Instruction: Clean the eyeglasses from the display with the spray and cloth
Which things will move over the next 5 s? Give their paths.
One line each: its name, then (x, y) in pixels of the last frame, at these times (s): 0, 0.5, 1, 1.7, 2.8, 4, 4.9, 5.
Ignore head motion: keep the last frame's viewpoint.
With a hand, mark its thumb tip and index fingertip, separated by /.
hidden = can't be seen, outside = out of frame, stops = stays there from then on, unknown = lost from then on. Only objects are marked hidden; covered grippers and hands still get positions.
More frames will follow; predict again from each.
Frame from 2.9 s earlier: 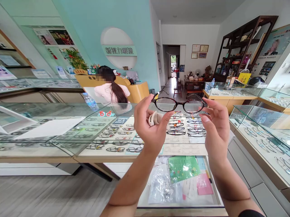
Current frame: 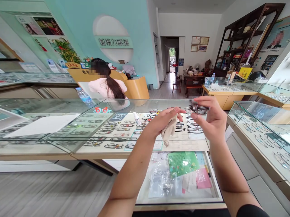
round dark-framed eyeglasses: (198, 108) (195, 93) (188, 104) (190, 106) stops
black rectangular eyeglasses: (177, 130) (177, 130) (177, 130) (171, 113) (167, 126) (159, 122) (183, 123) (184, 125)
beige cleaning cloth: (169, 130) (160, 137) hidden hidden (167, 138) (170, 137) (167, 140) (163, 138)
left hand: (182, 107)/(184, 115) (183, 130)/(175, 132) (176, 125)/(165, 128) (175, 123)/(166, 126) (179, 124)/(175, 132) (180, 125)/(176, 127) (177, 130)/(171, 131) (172, 130)/(166, 131)
right hand: (190, 114)/(193, 108) (194, 98)/(196, 98) (188, 105)/(189, 102) (174, 124)/(175, 121) (190, 126)/(184, 124) (182, 130)/(176, 128) (185, 130)/(187, 132) (186, 133)/(189, 134)

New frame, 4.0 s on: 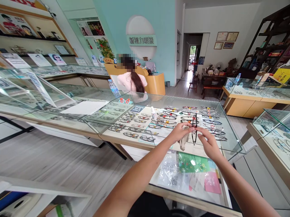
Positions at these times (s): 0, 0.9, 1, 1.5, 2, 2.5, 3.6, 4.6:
black rectangular eyeglasses: (194, 128) (209, 133) (210, 135) (224, 129) (217, 135) (226, 126) (232, 124) (234, 126)
beige cleaning cloth: (184, 139) (182, 141) (179, 138) (180, 140) (187, 145) (185, 141) (172, 126) (172, 126)
small white spray bottle: (154, 113) (154, 113) (154, 113) (154, 113) (154, 113) (154, 113) (154, 112) (148, 110)
left hand: (197, 128)/(192, 129) (193, 133)/(186, 132) (188, 132)/(181, 132) (191, 123)/(187, 130) (200, 136)/(192, 133) (195, 126)/(187, 127) (161, 114)/(157, 109) (152, 112)/(149, 110)
right hand: (198, 133)/(191, 130) (201, 134)/(203, 137) (203, 138)/(206, 139) (210, 129)/(209, 130) (200, 135)/(199, 136) (210, 125)/(211, 126) (216, 124)/(216, 124) (212, 126)/(212, 126)

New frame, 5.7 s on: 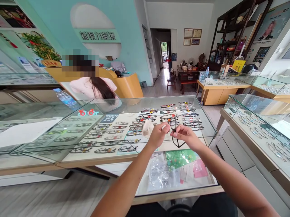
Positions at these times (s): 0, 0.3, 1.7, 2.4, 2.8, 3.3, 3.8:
black rectangular eyeglasses: (175, 131) (178, 130) (182, 125) (183, 126) (182, 125) (184, 123) (185, 123)
beige cleaning cloth: (148, 128) (148, 128) (148, 128) (150, 130) (149, 129) (168, 131) (172, 131)
small white spray bottle: (164, 127) (167, 128) (118, 123) (121, 124) stops
left hand: (170, 123)/(166, 133) (170, 124)/(167, 133) (124, 124)/(111, 122) (148, 129)/(146, 128) (145, 120)/(141, 122) (160, 120)/(150, 124) (163, 124)/(153, 127)
right hand: (173, 134)/(178, 134) (177, 130)/(180, 131) (182, 124)/(185, 126) (182, 125)/(185, 127) (183, 125)/(185, 127) (187, 121)/(187, 124) (188, 122)/(187, 125)

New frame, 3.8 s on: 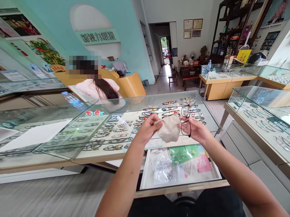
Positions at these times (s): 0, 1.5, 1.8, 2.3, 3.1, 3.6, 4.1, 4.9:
black rectangular eyeglasses: (186, 119) (185, 120) (186, 121) (185, 121) (181, 123) (191, 116) (193, 114) (182, 122)
beige cleaning cloth: (169, 128) (177, 131) (178, 130) (180, 129) (178, 134) (185, 127) (188, 126) (179, 136)
left hand: (164, 120)/(155, 124) (180, 125)/(172, 130) (181, 125)/(182, 129) (187, 132)/(181, 127) (184, 133)/(173, 127) (187, 133)/(176, 134) (182, 136)/(177, 141) (185, 130)/(182, 135)
right hand: (189, 118)/(189, 121) (184, 118)/(186, 122) (183, 119)/(186, 122) (184, 120)/(186, 123) (181, 123)/(182, 125) (191, 114)/(191, 118) (195, 111)/(195, 115) (182, 123)/(183, 126)

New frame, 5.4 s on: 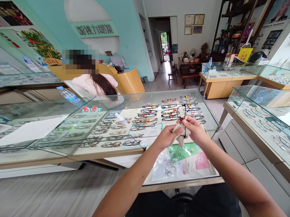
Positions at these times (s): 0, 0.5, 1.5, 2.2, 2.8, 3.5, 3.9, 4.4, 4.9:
black rectangular eyeglasses: (182, 120) (184, 119) (182, 120) (181, 120) (182, 121) (182, 119) (175, 91) (168, 85) (179, 96)
beige cleaning cloth: (179, 134) (180, 133) (179, 131) (177, 133) (179, 134) (179, 134) (172, 115) (168, 109) (172, 119)
left hand: (184, 128)/(182, 134) (185, 128)/(182, 127) (188, 135)/(183, 131) (185, 128)/(181, 130) (180, 124)/(177, 134) (185, 130)/(177, 128) (183, 104)/(174, 104) (175, 105)/(169, 105) (186, 119)/(181, 108)
right hand: (183, 120)/(184, 123) (184, 118)/(185, 121) (183, 121)/(182, 122) (182, 122)/(182, 124) (182, 122)/(183, 124) (183, 119)/(184, 121) (180, 96)/(178, 93) (187, 92)/(188, 93) (182, 97)/(176, 103)

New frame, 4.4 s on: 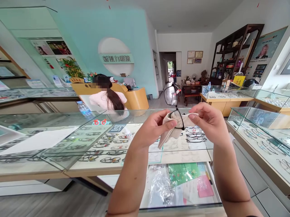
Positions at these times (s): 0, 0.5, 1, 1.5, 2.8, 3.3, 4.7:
black rectangular eyeglasses: (175, 107) (183, 116) (182, 116) (183, 113) (177, 124) stops
beige cleaning cloth: (174, 125) (177, 134) (179, 130) (178, 131) (166, 127) (167, 127) (168, 122)
left hand: (180, 122)/(175, 122) (188, 134)/(184, 125) (190, 139)/(180, 138) (191, 131)/(183, 127) (163, 107)/(165, 121) (173, 111)/(168, 117) (179, 115)/(171, 121)
right hand: (189, 113)/(190, 114) (185, 117)/(180, 121) (184, 117)/(179, 119) (186, 114)/(178, 117) (176, 121)/(173, 128) (177, 122)/(174, 132) (176, 123)/(174, 133)

